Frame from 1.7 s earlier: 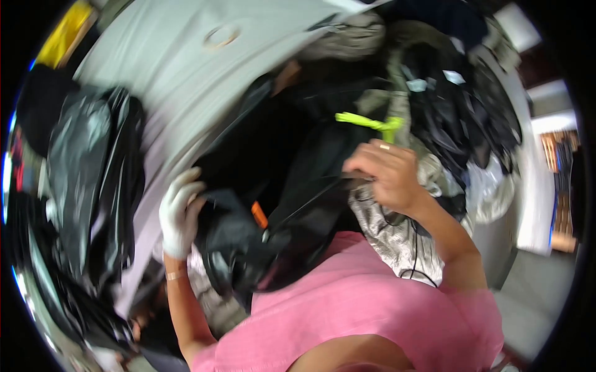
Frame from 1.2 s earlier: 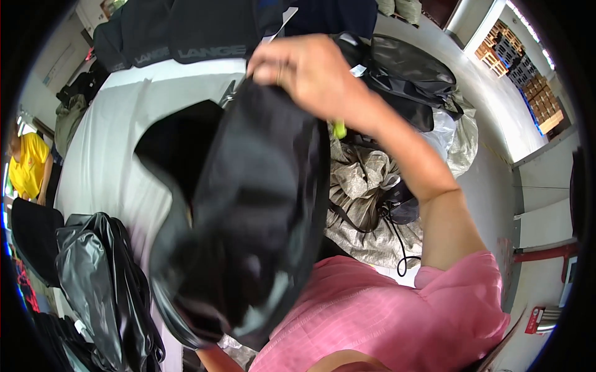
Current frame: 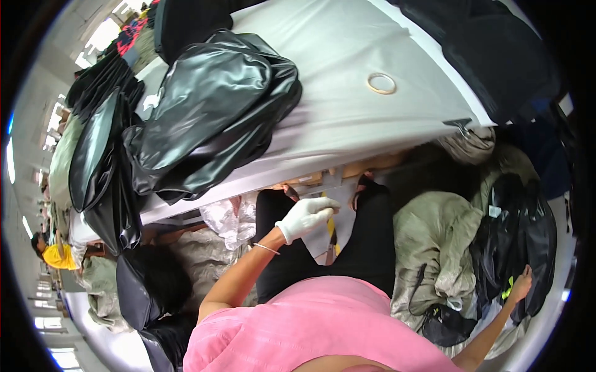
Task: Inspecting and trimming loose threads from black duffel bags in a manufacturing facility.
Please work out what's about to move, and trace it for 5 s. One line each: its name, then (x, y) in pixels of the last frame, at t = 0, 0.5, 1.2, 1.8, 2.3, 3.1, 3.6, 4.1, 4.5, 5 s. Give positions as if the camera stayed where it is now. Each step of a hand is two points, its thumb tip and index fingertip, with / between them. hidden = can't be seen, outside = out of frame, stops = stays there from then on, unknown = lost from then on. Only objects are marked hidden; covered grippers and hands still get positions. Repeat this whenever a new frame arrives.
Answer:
black duffel bag with orange zipper pull: (214, 107) (214, 107) (214, 107) (214, 107) (221, 104) (274, 135) (322, 121) (331, 158) (338, 157) (343, 156)
thread snips with neon yellow ribbon: (523, 279) (445, 212) (355, 222) (351, 222) (351, 220) (338, 145) (294, 119) (359, 121) (414, 204) (401, 227)
left hand: (331, 213)/(338, 207) (231, 130)/(230, 116) (248, 147)/(235, 132) (166, 140)/(157, 132) (160, 147)/(146, 149) (242, 177)/(222, 151) (279, 191)/(273, 171) (289, 184)/(289, 170) (278, 195)/(279, 179) (289, 201)/(291, 189)
right hand: (527, 271)/(529, 267) (435, 204)/(435, 202) (354, 223)/(353, 220) (352, 223)/(351, 218) (351, 223)/(351, 219) (315, 153)/(305, 146) (283, 146)/(275, 113) (331, 156)/(331, 98) (389, 212)/(395, 196) (385, 224)/(382, 221)

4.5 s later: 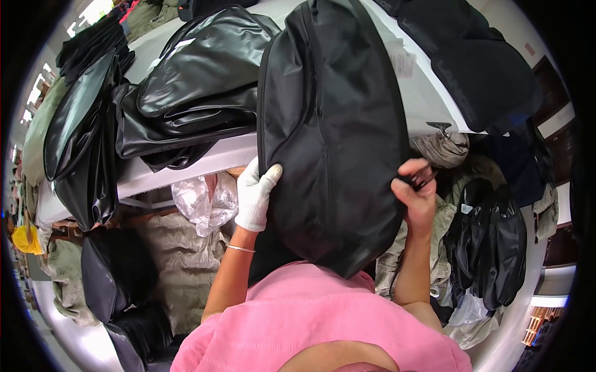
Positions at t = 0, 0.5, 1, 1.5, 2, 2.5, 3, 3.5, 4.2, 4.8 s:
black duffel bag with orange zipper pull: (332, 139) (333, 141) (343, 141) (339, 142) (365, 140) (345, 142) (355, 146) (362, 149) (365, 154) (367, 159)
thread snips with neon yellow ribbon: (415, 179) (388, 208) (383, 205) (384, 208) (406, 199) (408, 164) (359, 172) (352, 173) (364, 165) (356, 189)
left hand: (278, 167)/(279, 152) (283, 177)/(284, 165) (298, 137)/(296, 125) (296, 149)/(296, 145) (323, 156)/(319, 151) (288, 125)/(289, 129) (297, 131)/(299, 134) (310, 132)/(311, 138) (321, 138)/(319, 146) (322, 133)/(312, 146)
right hand: (392, 185)/(399, 170) (374, 205)/(371, 202) (371, 201)/(368, 196) (372, 203)/(367, 198) (404, 185)/(393, 165) (402, 160)/(397, 134) (366, 169)/(360, 157) (360, 168)/(356, 166) (370, 161)/(357, 151) (360, 187)/(352, 179)

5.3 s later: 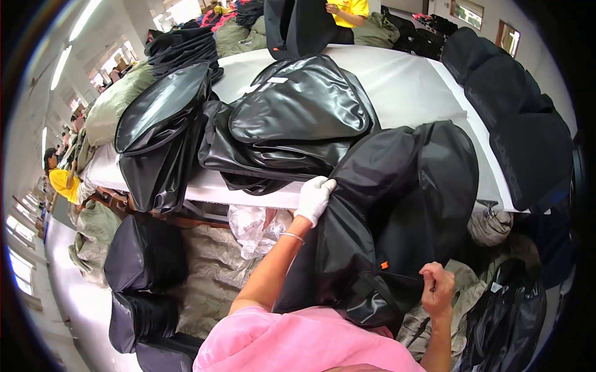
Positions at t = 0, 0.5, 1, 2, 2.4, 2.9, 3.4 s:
black duffel bag with orange zipper pull: (396, 221) (398, 220) (386, 221) (387, 225) (387, 230) stops
thread snips with neon yellow ribbon: (433, 285) (425, 273) (429, 287) (415, 289) (414, 288) (404, 289) (402, 290)
left hand: (335, 182)/(332, 188) (366, 192)/(372, 182) (361, 220)/(365, 216) (375, 261)/(373, 256) (344, 248)/(349, 237) (374, 255)/(359, 248) (358, 245)/(363, 239)
right hand: (425, 267)/(423, 269) (408, 255)/(408, 258) (416, 267)/(416, 270) (401, 278)/(403, 273) (401, 269)/(400, 271) (392, 271)/(393, 272) (391, 271)/(392, 272)

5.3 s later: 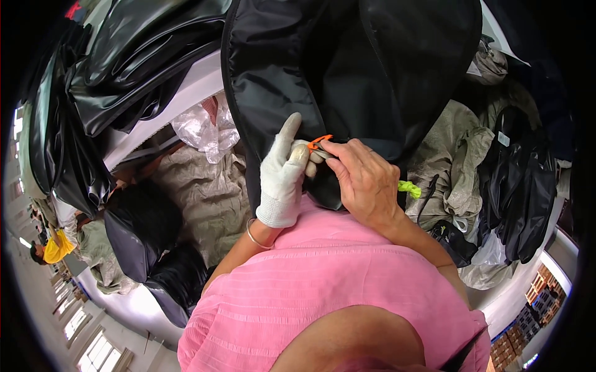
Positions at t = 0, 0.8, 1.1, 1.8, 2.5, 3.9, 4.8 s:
black duffel bag with orange zipper pull: (340, 84) (339, 75) (343, 56) (372, 65) (377, 67) (318, 71) (350, 74)
thread snips with neon yellow ribbon: (329, 156) (328, 149) (331, 156) (335, 97) (383, 126) (377, 40) (346, 55)
left hand: (303, 144)/(294, 120) (301, 144)/(293, 119) (306, 147)/(301, 122) (341, 166)/(354, 162) (323, 125)/(332, 124) (162, 139)/(153, 88) (218, 124)/(246, 95)
right hand: (330, 160)/(328, 145) (330, 153)/(328, 141) (332, 157)/(328, 149) (339, 104)/(336, 101) (356, 128)/(359, 128) (350, 43)/(341, 39) (317, 56)/(307, 51)

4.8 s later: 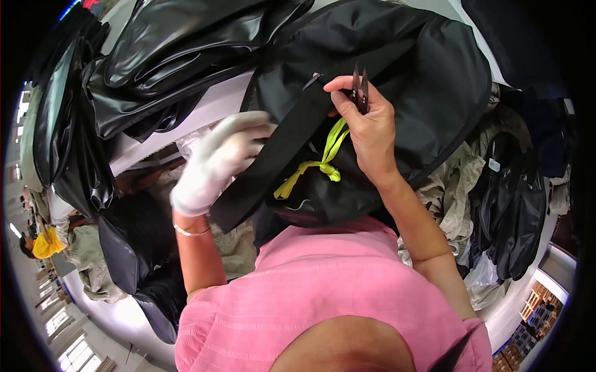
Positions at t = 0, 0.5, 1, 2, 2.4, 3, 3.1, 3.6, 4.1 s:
black duffel bag with orange zipper pull: (363, 112) (373, 118) (374, 113) (382, 111) (384, 115) (387, 114) (387, 113) (390, 116) (389, 120)
thread snips with neon yellow ribbon: (359, 93) (374, 116) (349, 123) (362, 127) (373, 126) (395, 116) (396, 114) (423, 111) (409, 130)
left hand: (247, 146)/(268, 122) (326, 128)/(328, 128) (329, 132)/(333, 130) (352, 167)/(349, 134) (340, 137)/(325, 116) (343, 125)/(338, 125) (343, 121)/(341, 125) (351, 106)/(364, 114) (361, 112)/(364, 124)
right hand: (334, 92)/(326, 87) (355, 118)/(362, 92) (348, 132)/(356, 117) (345, 127)/(354, 107) (364, 138)/(362, 97) (384, 138)/(359, 104) (385, 138)/(358, 105) (401, 121)/(395, 91) (413, 140)/(413, 114)

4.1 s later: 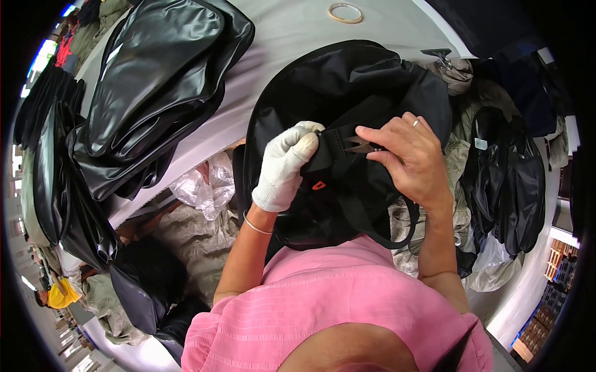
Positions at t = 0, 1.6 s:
black duffel bag with orange zipper pull: (345, 139) (366, 137)
thread snips with neon yellow ribbon: (365, 145) (444, 153)
left hand: (314, 139)/(321, 149) (300, 174)/(297, 170)
right hand: (373, 153)/(365, 128) (424, 138)/(429, 127)

